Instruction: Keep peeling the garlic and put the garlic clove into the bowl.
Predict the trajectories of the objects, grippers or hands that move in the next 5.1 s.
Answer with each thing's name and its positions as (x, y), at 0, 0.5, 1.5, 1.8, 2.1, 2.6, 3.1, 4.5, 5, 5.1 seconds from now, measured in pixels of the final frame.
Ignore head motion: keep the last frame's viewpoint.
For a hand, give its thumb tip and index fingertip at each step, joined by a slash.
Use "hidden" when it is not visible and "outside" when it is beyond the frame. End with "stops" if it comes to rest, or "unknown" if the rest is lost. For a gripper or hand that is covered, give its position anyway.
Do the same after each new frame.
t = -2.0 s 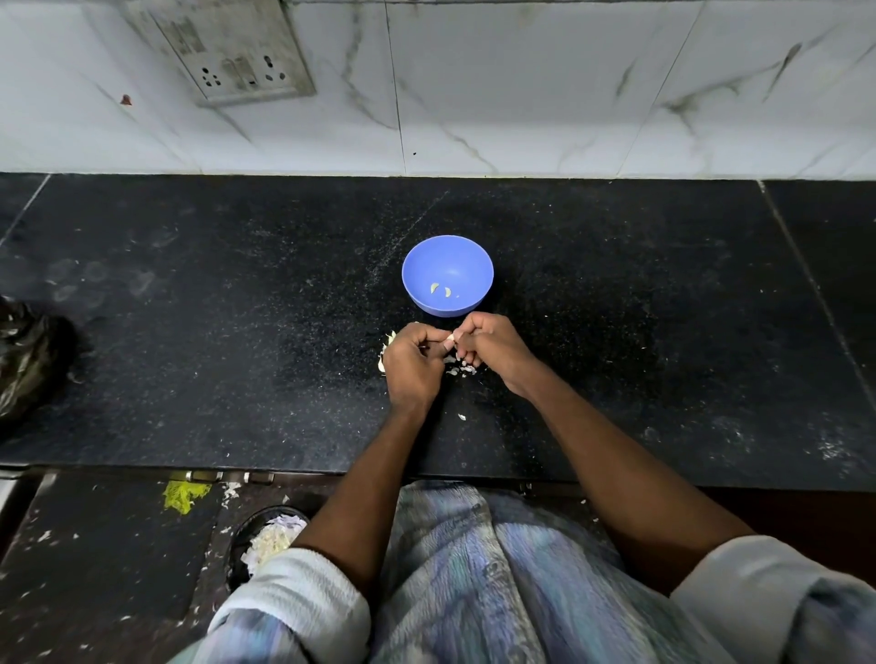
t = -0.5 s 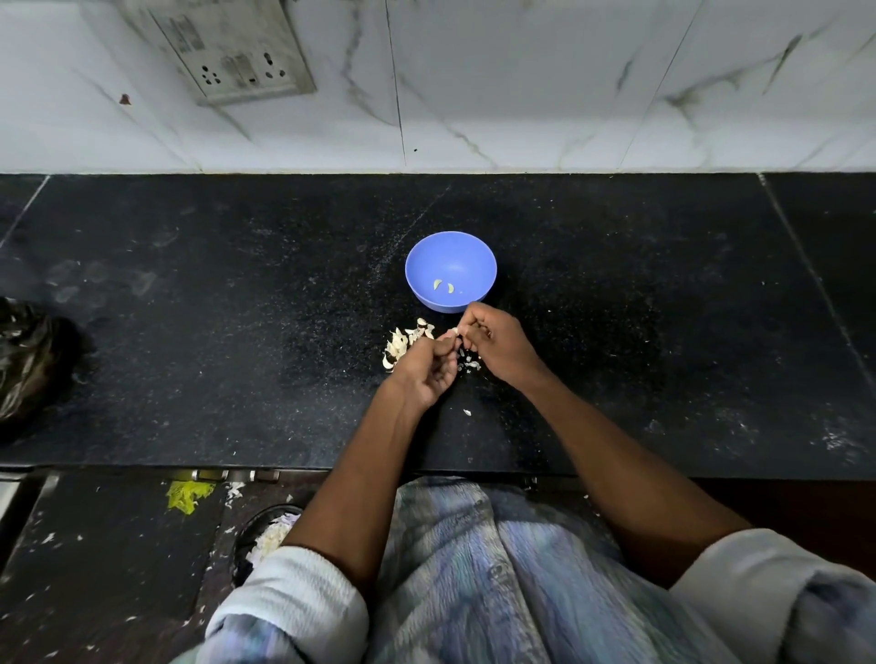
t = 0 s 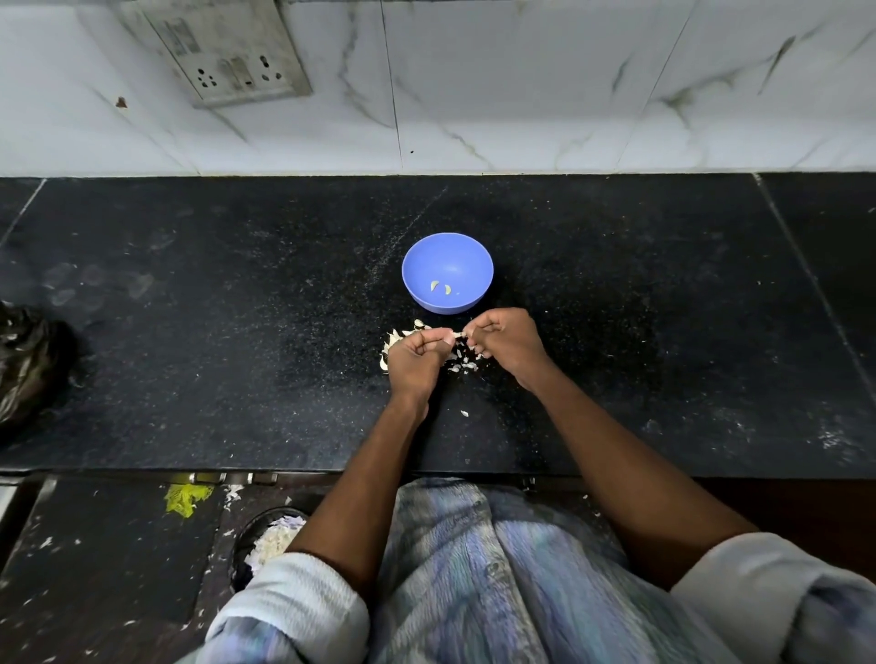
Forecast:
left hand: (451, 343)/(450, 339) (454, 344)/(453, 336) (458, 344)/(465, 339) (459, 345)/(468, 338) (460, 344)/(461, 340) (454, 344)/(459, 343) (453, 339)/(457, 338) (455, 341)/(461, 336) stops

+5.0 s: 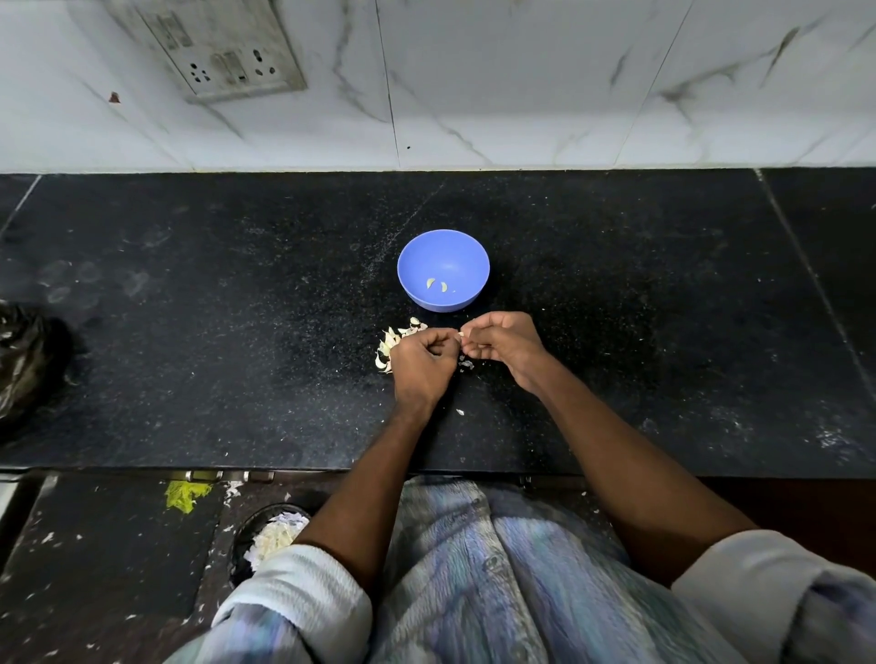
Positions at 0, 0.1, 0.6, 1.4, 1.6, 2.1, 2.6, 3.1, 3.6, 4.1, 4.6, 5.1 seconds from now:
right hand: (471, 340)/(465, 335) (468, 338)/(465, 335) (470, 339)/(463, 335) (468, 334)/(463, 329) (465, 338)/(463, 330) (460, 337)/(461, 329) (460, 337)/(461, 329) (461, 339)/(460, 329) (466, 322)/(466, 334) (464, 329)/(463, 337) (468, 327)/(466, 339) (462, 332)/(464, 342)

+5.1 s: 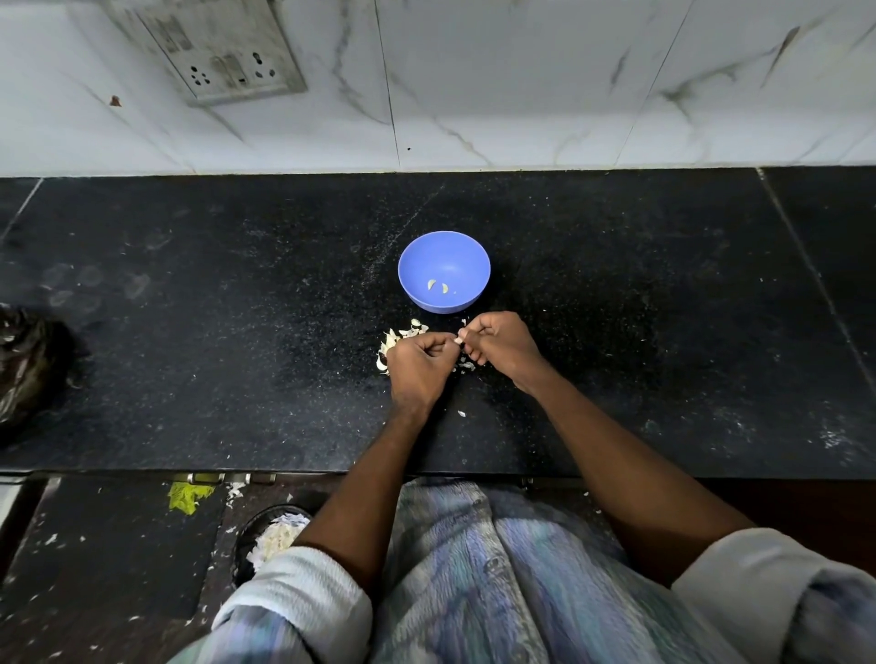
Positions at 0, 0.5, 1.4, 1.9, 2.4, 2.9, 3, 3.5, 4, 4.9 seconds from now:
small white garlic clove: (458, 340) (461, 337) (461, 336) (457, 330) (441, 284) (440, 300) stops
small white garlic clove: hidden hidden hidden hidden hidden hidden hidden (381, 359) (380, 361) (400, 342)
left hand: (452, 342)/(458, 347) (454, 342)/(458, 338) (458, 344)/(458, 339) (445, 342)/(449, 355) (440, 349)/(453, 339) (366, 364)/(381, 336) (361, 365)/(374, 339) (349, 359)/(360, 343) (357, 363)/(368, 347) (376, 362)/(389, 348)
right hand: (463, 333)/(465, 344) (464, 332)/(466, 343) (469, 343)/(462, 335) (466, 328)/(459, 333) (441, 286)/(437, 277) (427, 359)/(408, 353) (416, 366)/(400, 359) (375, 365)/(377, 353) (380, 362)/(376, 360) (411, 345)/(403, 341)

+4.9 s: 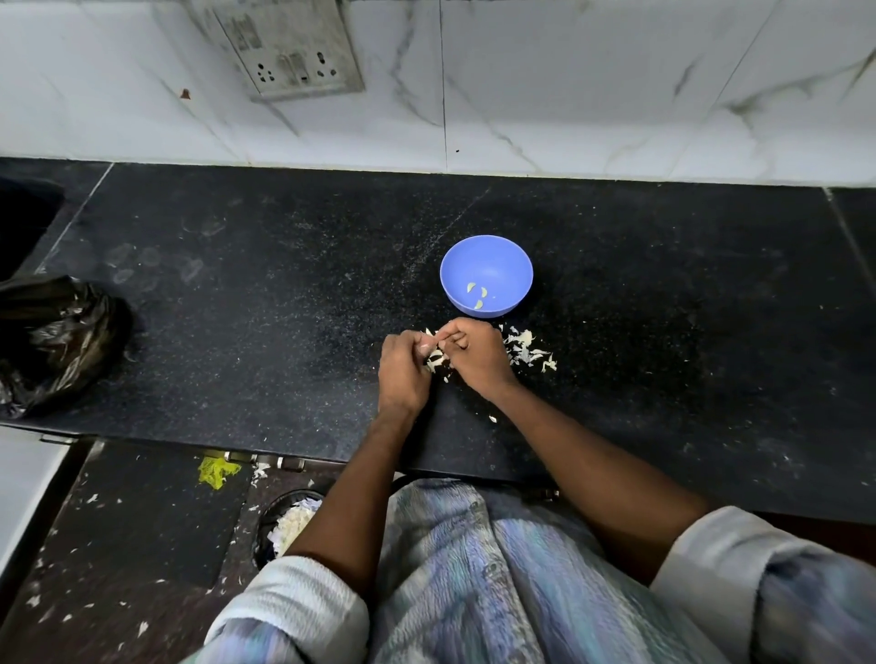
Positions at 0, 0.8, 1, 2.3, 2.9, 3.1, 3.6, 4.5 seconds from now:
small white garlic clove: (437, 342) (465, 337) (460, 332) (486, 339) (494, 333) (497, 338) stops
left hand: (412, 360)/(425, 347) (455, 350)/(461, 333) (448, 343)/(454, 329) (476, 341)/(480, 340) (483, 327)/(488, 334) (488, 331)/(490, 340) (489, 339)/(491, 341) (492, 339)/(497, 342)
right hand: (448, 346)/(440, 342) (493, 341)/(486, 335) (481, 351)/(476, 341) (487, 342)/(485, 339) (497, 329)/(492, 328) (499, 336)/(494, 334) (508, 334)/(503, 334) (499, 336)/(498, 337)

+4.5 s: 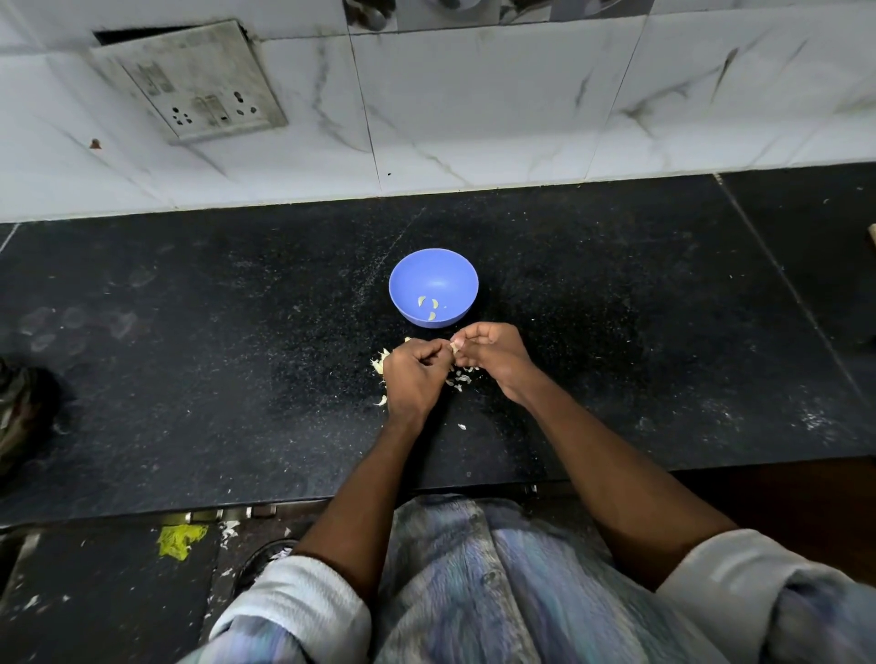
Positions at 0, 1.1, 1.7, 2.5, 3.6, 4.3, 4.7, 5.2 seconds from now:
left hand: (449, 348)/(454, 351) (450, 346)/(450, 350) (454, 345)/(447, 343) (444, 349)/(450, 350) (444, 351)/(446, 340) (438, 359)/(448, 348) (441, 348)/(444, 341) (441, 339)/(442, 334)

